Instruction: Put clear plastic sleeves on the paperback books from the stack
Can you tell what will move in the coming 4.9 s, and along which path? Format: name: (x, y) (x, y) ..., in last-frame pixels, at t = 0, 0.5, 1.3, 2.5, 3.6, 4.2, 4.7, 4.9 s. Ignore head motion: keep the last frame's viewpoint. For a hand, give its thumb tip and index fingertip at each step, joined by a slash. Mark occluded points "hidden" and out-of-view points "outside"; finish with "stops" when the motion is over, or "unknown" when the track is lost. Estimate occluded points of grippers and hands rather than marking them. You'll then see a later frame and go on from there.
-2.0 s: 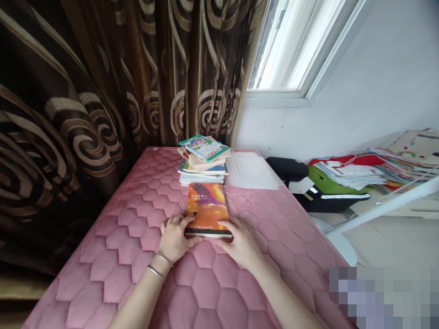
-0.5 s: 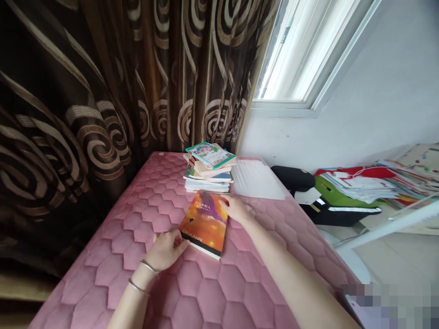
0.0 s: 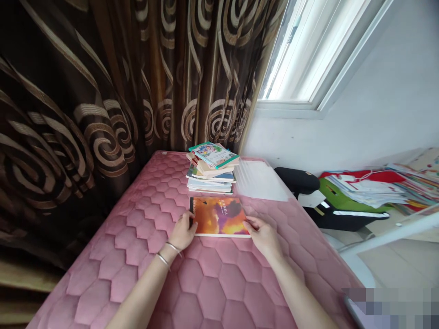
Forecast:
left hand: (192, 221)/(193, 217) (187, 218)/(191, 214) (191, 225)/(193, 215) (189, 227)/(187, 228) (214, 228)/(216, 226) (194, 225)/(194, 220) (188, 224)/(194, 220) (188, 224)/(194, 220)
right hand: (246, 221)/(244, 217) (250, 220)/(244, 216) (249, 231)/(241, 224) (246, 232)/(248, 235) (220, 229)/(220, 225) (237, 230)/(238, 226) (247, 230)/(241, 227) (249, 229)/(240, 226)

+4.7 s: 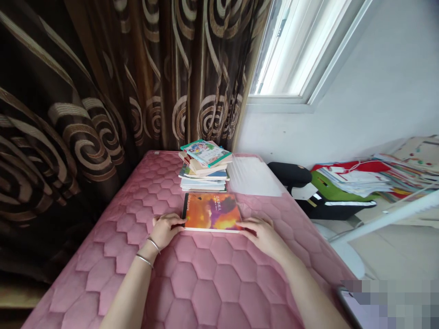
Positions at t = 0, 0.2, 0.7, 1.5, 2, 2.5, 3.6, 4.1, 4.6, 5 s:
orange and purple paperback in clear sleeve: (212, 211) (211, 211) (211, 211) (212, 211) (213, 211) (212, 212) (211, 223) (210, 217) stops
left hand: (181, 226)/(187, 222) (182, 227)/(187, 222) (180, 228)/(187, 221) (203, 227)/(209, 224) (184, 227)/(187, 221) (182, 227)/(187, 223) (183, 222)/(187, 212) (186, 224)/(192, 206) (190, 229)/(191, 218) (191, 240)/(191, 227)
right hand: (241, 228)/(235, 226) (243, 228)/(234, 225) (249, 229)/(235, 224) (214, 232)/(213, 225) (233, 228)/(224, 225) (242, 229)/(231, 224) (228, 223)/(229, 226) (229, 218)/(227, 215) unknown

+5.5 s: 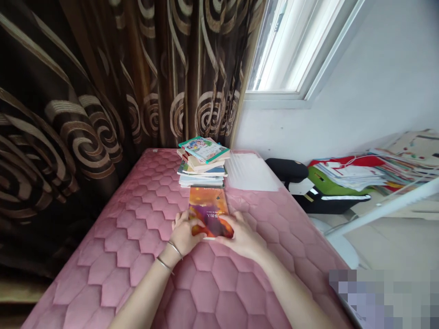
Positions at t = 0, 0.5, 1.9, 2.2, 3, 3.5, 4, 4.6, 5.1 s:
left hand: (205, 235)/(205, 228) (195, 239)/(197, 225) (187, 227)/(192, 225) (189, 226)/(193, 222) (196, 241)/(196, 224) (191, 241)/(195, 224) (199, 242)/(194, 224) (178, 225)/(175, 207) unknown
right hand: (219, 237)/(219, 218) (221, 239)/(219, 219) (234, 233)/(224, 223) (232, 225)/(224, 222) (225, 240)/(216, 223) (230, 239)/(219, 224) (218, 198)/(216, 193) (225, 200)/(232, 205) (237, 211)/(242, 222)

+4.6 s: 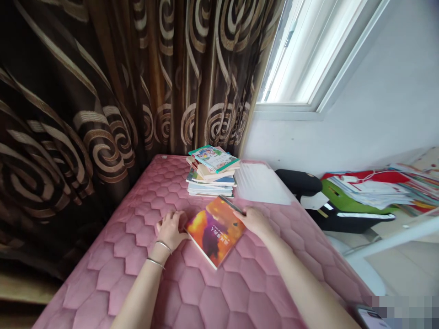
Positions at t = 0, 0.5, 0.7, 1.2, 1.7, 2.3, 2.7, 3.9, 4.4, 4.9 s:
orange and purple paperback in clear sleeve: (216, 229) (219, 222) (219, 216) (220, 214) (220, 213) (220, 214) (220, 214) (219, 214) (221, 214) (217, 232)
right hand: (234, 211)/(242, 216) (248, 223)/(252, 235) (250, 222)/(252, 233) (250, 220)/(251, 230) (235, 226)/(236, 222) (242, 233)/(245, 228) (252, 234)/(244, 230) (248, 234)/(240, 225) (225, 204)/(223, 198) (232, 225)/(239, 231)

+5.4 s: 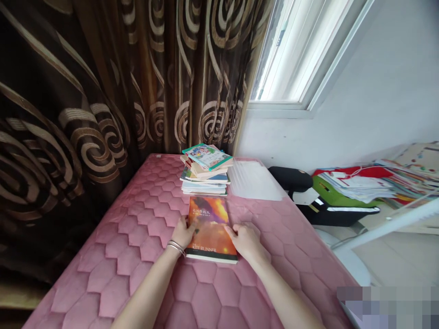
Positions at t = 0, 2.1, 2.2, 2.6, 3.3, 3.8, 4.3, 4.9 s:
left hand: (196, 220)/(192, 218) (196, 222)/(193, 211) (193, 219)/(192, 210) (192, 220)/(185, 208) (219, 215)/(210, 201) (207, 220)/(202, 206) (208, 220)/(202, 206) (196, 248)/(193, 229)

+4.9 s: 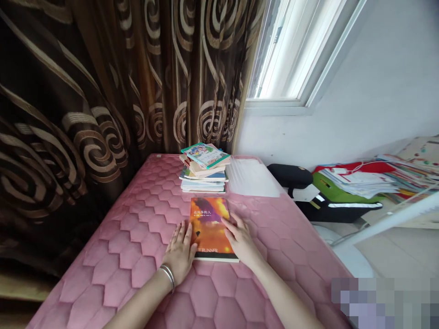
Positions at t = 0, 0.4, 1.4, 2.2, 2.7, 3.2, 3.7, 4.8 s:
orange and purple paperback in clear sleeve: (211, 227) (211, 226) (207, 218) (208, 221) (171, 216) (150, 190) (148, 190) (147, 187)
left hand: (195, 242)/(192, 224) (192, 220)/(191, 216) (194, 213)/(190, 213) (195, 223)/(197, 220) (155, 218)/(154, 210) (132, 202)/(130, 192) (133, 206)/(127, 195) (131, 205)/(124, 200)

